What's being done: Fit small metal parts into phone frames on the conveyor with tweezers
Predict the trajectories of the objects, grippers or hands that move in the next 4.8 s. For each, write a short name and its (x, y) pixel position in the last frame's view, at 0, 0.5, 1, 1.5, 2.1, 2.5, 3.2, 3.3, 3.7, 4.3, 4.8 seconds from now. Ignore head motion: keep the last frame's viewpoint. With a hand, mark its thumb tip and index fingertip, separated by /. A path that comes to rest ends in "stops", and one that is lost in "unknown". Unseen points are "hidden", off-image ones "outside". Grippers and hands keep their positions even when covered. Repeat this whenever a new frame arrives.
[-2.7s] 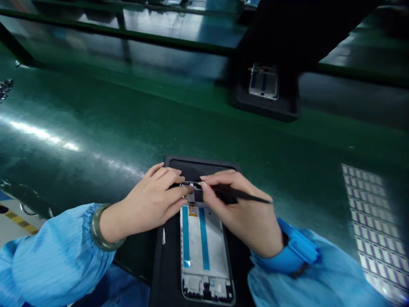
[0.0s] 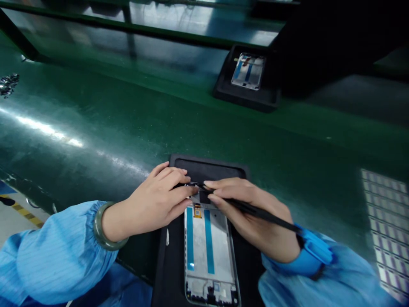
black tweezers: (249, 209) (248, 193) (255, 190) (248, 192) (249, 193) (250, 192) (249, 191) (258, 191) (252, 188) (243, 181) (242, 174)
left hand: (189, 199)/(197, 192) (189, 199)/(197, 192) (189, 199)/(197, 191) (191, 185)/(194, 183) (192, 181)/(191, 184) (190, 182)/(191, 184) (191, 181)/(189, 183) (190, 180)/(188, 183) (194, 195)/(193, 182) stops
right hand: (213, 198)/(212, 194) (213, 189)/(215, 183) (218, 184)/(222, 180) (214, 188)/(217, 184) (215, 185)/(217, 184) (215, 184)/(218, 183) (216, 183)/(219, 183) (219, 181)/(222, 181) (217, 182)/(219, 176) (214, 178)/(214, 174) (211, 175)/(213, 174)

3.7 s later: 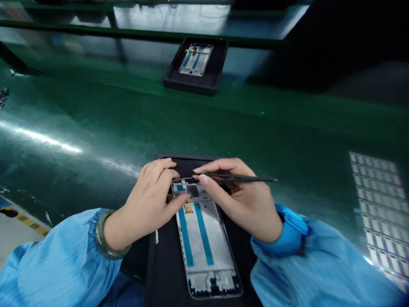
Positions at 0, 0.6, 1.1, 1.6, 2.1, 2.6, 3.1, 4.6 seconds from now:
black tweezers: (234, 178) (225, 173) (224, 166) (219, 177) (221, 174) (225, 176) (261, 150) (315, 102)
silver phone frame with blue strips: (205, 237) (204, 237) (204, 237) (203, 237) (203, 239) (203, 241) (206, 243) (256, 71)
black foam tray: (199, 235) (199, 235) (199, 235) (199, 235) (199, 235) (199, 235) (199, 235) (261, 73)
black foam tray with phone frame: (196, 64) (196, 64) (196, 64) (196, 64) (196, 64) (196, 64) (196, 64) (157, 60)
left hand: (183, 192)/(181, 178) (184, 192)/(182, 180) (184, 193)/(180, 179) (182, 192)/(180, 179) (182, 192)/(180, 178) (182, 191)/(181, 179) (184, 195)/(185, 190) (153, 84)/(155, 80)
right hand: (202, 176)/(203, 170) (199, 172)/(198, 169) (196, 170)/(197, 168) (194, 177)/(195, 175) (196, 175)/(196, 174) (200, 176)/(204, 175) (239, 146)/(235, 142) (304, 100)/(291, 110)

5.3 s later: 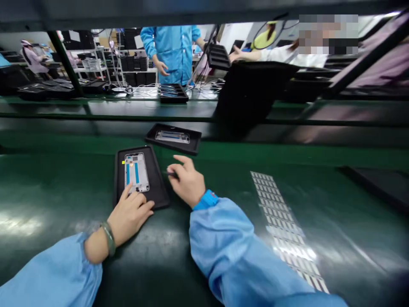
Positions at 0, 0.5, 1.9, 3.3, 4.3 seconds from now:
black tweezers: (172, 174) (351, 253) (383, 293) (193, 192) (184, 199)
black foam tray with phone frame: (139, 177) (167, 238) (175, 246) stops
left hand: (149, 208)/(153, 204) outside/(194, 305) outside/(296, 290) (166, 236)/(165, 211) (165, 239)/(166, 225)
right hand: (175, 172)/(172, 169) (374, 221)/(321, 231) (332, 263)/(331, 258) (184, 188)/(183, 188) (168, 201)/(175, 202)

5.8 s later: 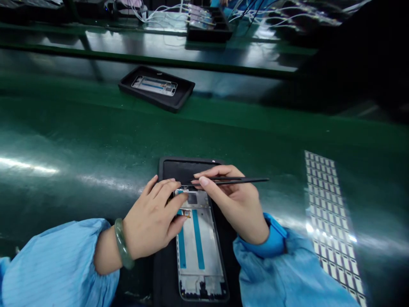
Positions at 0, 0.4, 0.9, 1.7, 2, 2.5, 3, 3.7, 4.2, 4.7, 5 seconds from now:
black tweezers: (229, 181) (224, 185) (220, 184) (218, 188) (220, 192) (219, 195) (210, 198) (221, 186) (219, 184) (221, 184) (210, 190)
right hand: (200, 177)/(204, 175) (197, 183)/(200, 182) (194, 182)/(195, 181) (193, 185)/(194, 182) (194, 187)/(195, 184) (193, 187)/(193, 185) (190, 188)/(187, 187) (194, 183)/(197, 181) (194, 181)/(197, 179) (197, 181)/(200, 180) (190, 183)/(192, 185)

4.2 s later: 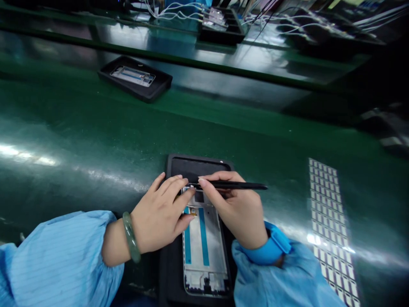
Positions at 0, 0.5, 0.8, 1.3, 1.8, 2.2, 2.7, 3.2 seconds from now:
black tweezers: (229, 185) (231, 185) (220, 190) (227, 185) (230, 186) (227, 184) (229, 184) (231, 185)

